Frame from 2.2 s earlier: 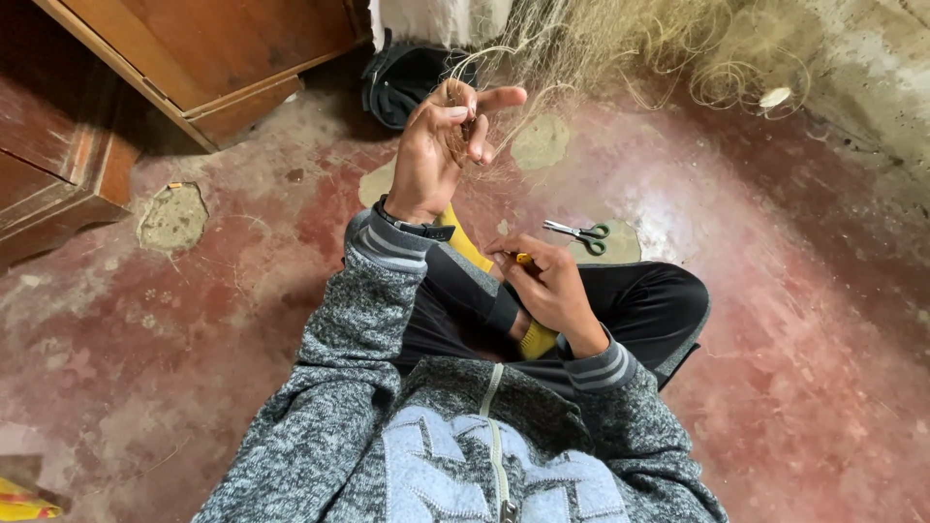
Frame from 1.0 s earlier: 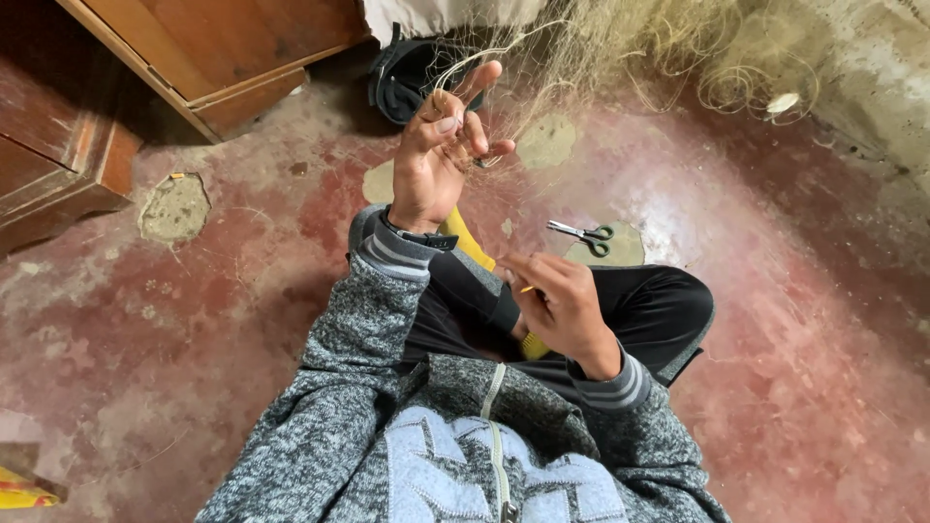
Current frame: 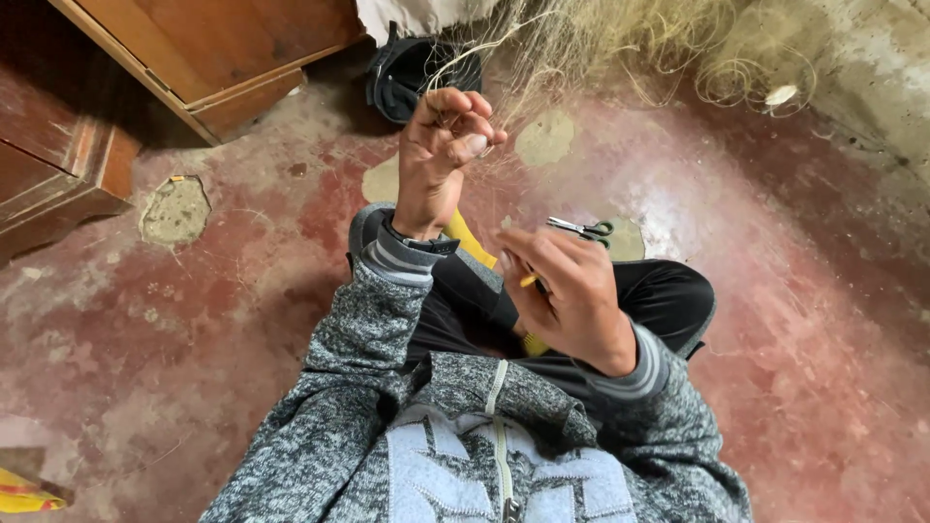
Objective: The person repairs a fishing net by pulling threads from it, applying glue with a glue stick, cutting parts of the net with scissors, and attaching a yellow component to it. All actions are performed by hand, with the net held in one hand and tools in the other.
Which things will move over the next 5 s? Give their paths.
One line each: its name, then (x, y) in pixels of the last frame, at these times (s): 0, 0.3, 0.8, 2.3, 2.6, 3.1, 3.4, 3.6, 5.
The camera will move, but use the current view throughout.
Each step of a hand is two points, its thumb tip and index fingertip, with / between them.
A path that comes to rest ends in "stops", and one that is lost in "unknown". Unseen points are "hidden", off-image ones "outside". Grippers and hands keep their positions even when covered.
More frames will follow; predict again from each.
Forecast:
pale nylon fishing net: (578, 44) (571, 40) (581, 31) (589, 24) (584, 23) (585, 29) (578, 30) (573, 29) (582, 34)
yellow netting needle: (529, 279) (502, 221) (538, 113) (568, 113) (562, 152) (538, 133) (539, 134) (541, 135) (525, 140)
left hand: (483, 139)/(468, 109) (472, 116)/(476, 112) (461, 103)/(467, 109) (505, 116)/(510, 122) (496, 113)/(503, 123) (502, 120)/(504, 127) (501, 122)/(503, 130) stops
right hand: (501, 256)/(495, 239) (479, 208)/(460, 198) (541, 106)/(529, 106) (582, 103)/(585, 100) (564, 154)/(557, 152) (542, 131)/(530, 126) (540, 129)/(523, 126) (538, 130)/(525, 126) (532, 143)/(542, 130)

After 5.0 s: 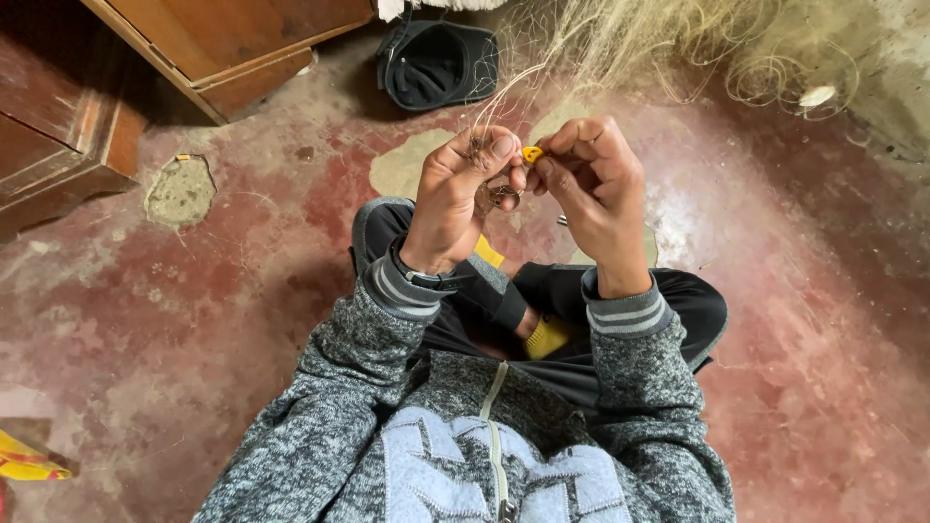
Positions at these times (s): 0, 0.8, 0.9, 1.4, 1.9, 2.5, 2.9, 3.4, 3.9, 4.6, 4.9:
pale nylon fishing net: (607, 44) (615, 50) (614, 50) (613, 51) (611, 50) (614, 50) (622, 42) (628, 40) (633, 34) (616, 37) (618, 41)
yellow netting needle: (538, 155) (566, 166) (580, 168) (565, 167) (548, 163) (541, 164) (531, 179) (648, 209) (639, 126) (607, 198) (596, 223)
left hand: (508, 142)/(513, 146) (511, 142)/(514, 147) (509, 144)/(512, 146) (513, 148)/(515, 150) (508, 146)/(510, 148) (509, 151)/(514, 154) (516, 152)/(521, 153) (509, 144)/(523, 154) (505, 152)/(513, 168) stops
right hand: (545, 160)/(556, 146) (566, 162)/(566, 153) (575, 162)/(573, 154) (566, 161)/(556, 156) (560, 165)/(556, 159) (552, 168)/(548, 159) (543, 169)/(539, 165) (664, 209)/(672, 188) (668, 110)/(659, 107) (559, 182)/(556, 169) (558, 196)/(563, 174)

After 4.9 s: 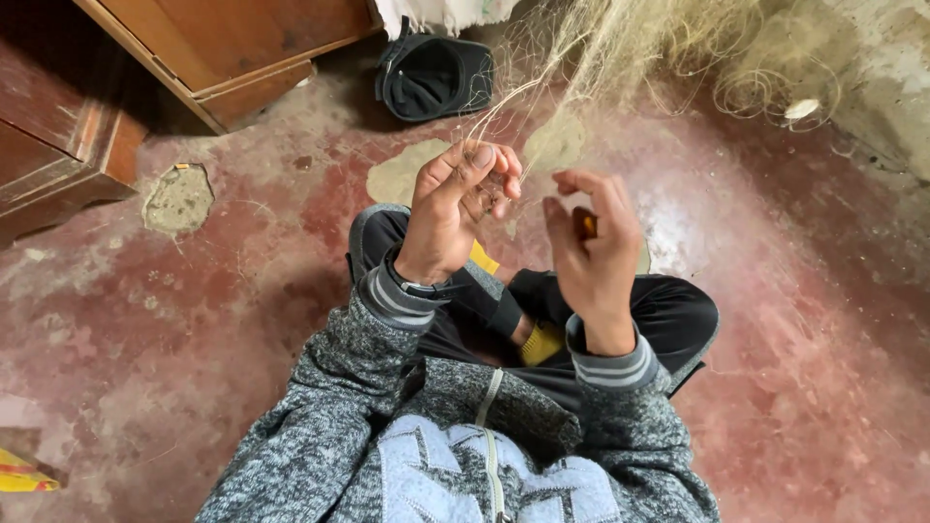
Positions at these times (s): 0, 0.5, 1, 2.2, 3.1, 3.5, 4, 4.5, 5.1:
yellow netting needle: (589, 224) (596, 204) (603, 182) hidden (621, 187) hidden hidden hidden hidden
left hand: (488, 151)/(502, 168) (493, 152)/(507, 171) (483, 151)/(501, 169) (477, 144)/(501, 163) (481, 147)/(502, 164) (477, 147)/(498, 164) (474, 143)/(495, 161) (475, 147)/(493, 171) (529, 158)/(518, 145)
right hand: (552, 198)/(557, 177) (564, 157)/(554, 151) (570, 157)/(561, 156) (532, 159)/(520, 161) (613, 154)/(608, 153) (565, 192)/(569, 183) (592, 305)/(582, 303) (550, 374)/(533, 376) (485, 384)/(472, 383)

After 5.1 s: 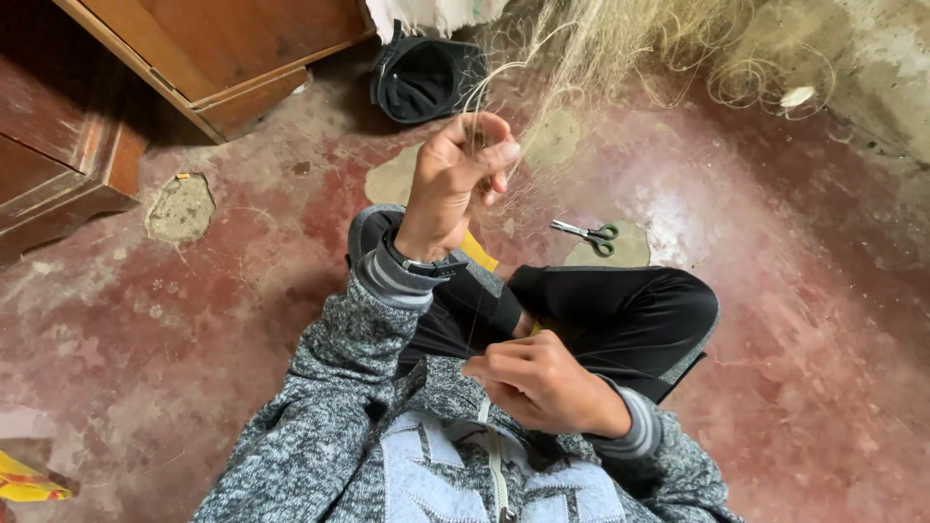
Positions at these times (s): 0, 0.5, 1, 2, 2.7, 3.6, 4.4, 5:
pale nylon fishing net: (593, 46) (601, 46) (593, 38) outside outside outside outside outside
yellow netting needle: hidden hidden hidden (587, 231) (573, 244) (622, 264) (557, 231) (562, 243)
left hand: (514, 148)/(504, 136) (532, 150)/(530, 138) (498, 132)/(498, 126) (499, 130)/(505, 129) (446, 113)/(453, 113) (508, 147)/(515, 150) (465, 117)/(478, 129) (463, 129)/(468, 144)
right hand: (480, 374)/(467, 373) (481, 373)/(466, 376) (529, 315)/(511, 307) (608, 185)/(603, 181) (581, 191)/(580, 191) (644, 200)/(638, 195) (542, 147)/(532, 152) (554, 158)/(546, 162)

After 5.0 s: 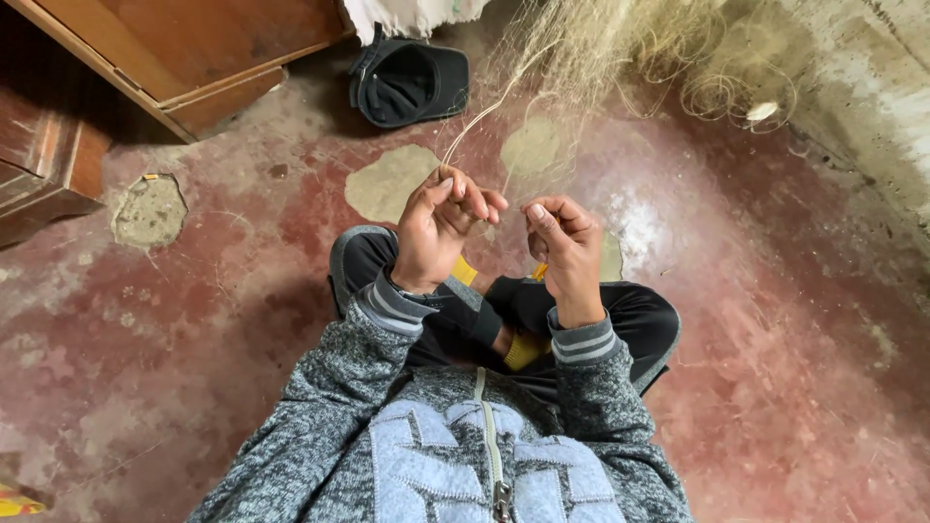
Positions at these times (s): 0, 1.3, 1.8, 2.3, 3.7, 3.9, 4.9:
pale nylon fishing net: (589, 52) (577, 57) (570, 56) (569, 66) (569, 36) (580, 40) (583, 57)
yellow netting needle: (541, 270) (719, 413) (668, 440) (621, 466) (613, 476) stops
black-handled scissors: (557, 243) (557, 243) (557, 243) (557, 243) (521, 259) (528, 265) (522, 277)
left hand: (451, 181)/(455, 196) (424, 173)/(432, 189) (426, 173)/(434, 187) (437, 172)/(445, 189) (486, 169)/(494, 159) (494, 170)/(501, 162) (495, 184)/(499, 177)
right hand: (536, 205)/(529, 206) outside/(726, 437) outside/(606, 498) (725, 453)/(652, 420) (509, 264)/(515, 259) (532, 267)/(521, 264) (527, 269)/(516, 253)

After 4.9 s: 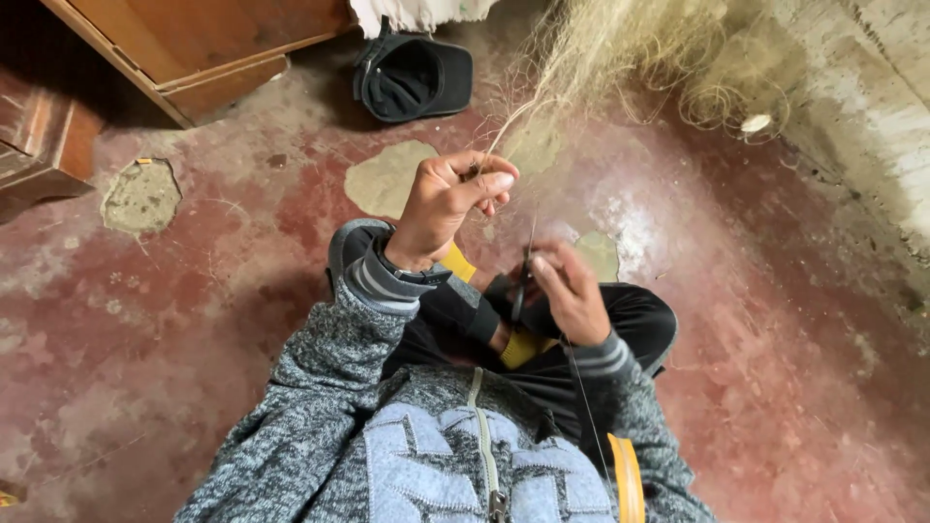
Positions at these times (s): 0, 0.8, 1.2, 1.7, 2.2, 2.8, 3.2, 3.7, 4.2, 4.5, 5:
pale nylon fishing net: (603, 52) (611, 56) (614, 48) (615, 46) (616, 45) (620, 33) (607, 20) (612, 43) (608, 52) stops
black-handled scissors: (523, 276) (529, 232) (527, 228) (525, 229) (521, 233) (584, 225) (580, 212) (528, 234) (538, 234) (537, 225) (539, 225)
left hand: (509, 176)/(512, 170) (518, 187)/(522, 179) (517, 191)/(519, 183) (516, 192)/(520, 186) (515, 194)/(520, 185) (475, 159)/(487, 161) (472, 156)/(483, 159) (492, 175)/(501, 176) stops
right hand: (534, 264)/(523, 249) (534, 257)/(543, 213) (525, 256)/(533, 209) (524, 260)/(532, 212) (523, 265)/(524, 218) (576, 246)/(583, 238) (571, 226)/(580, 217) (534, 257)/(540, 215) (545, 255)/(548, 217) (547, 246)/(548, 209) (548, 247)/(549, 211)

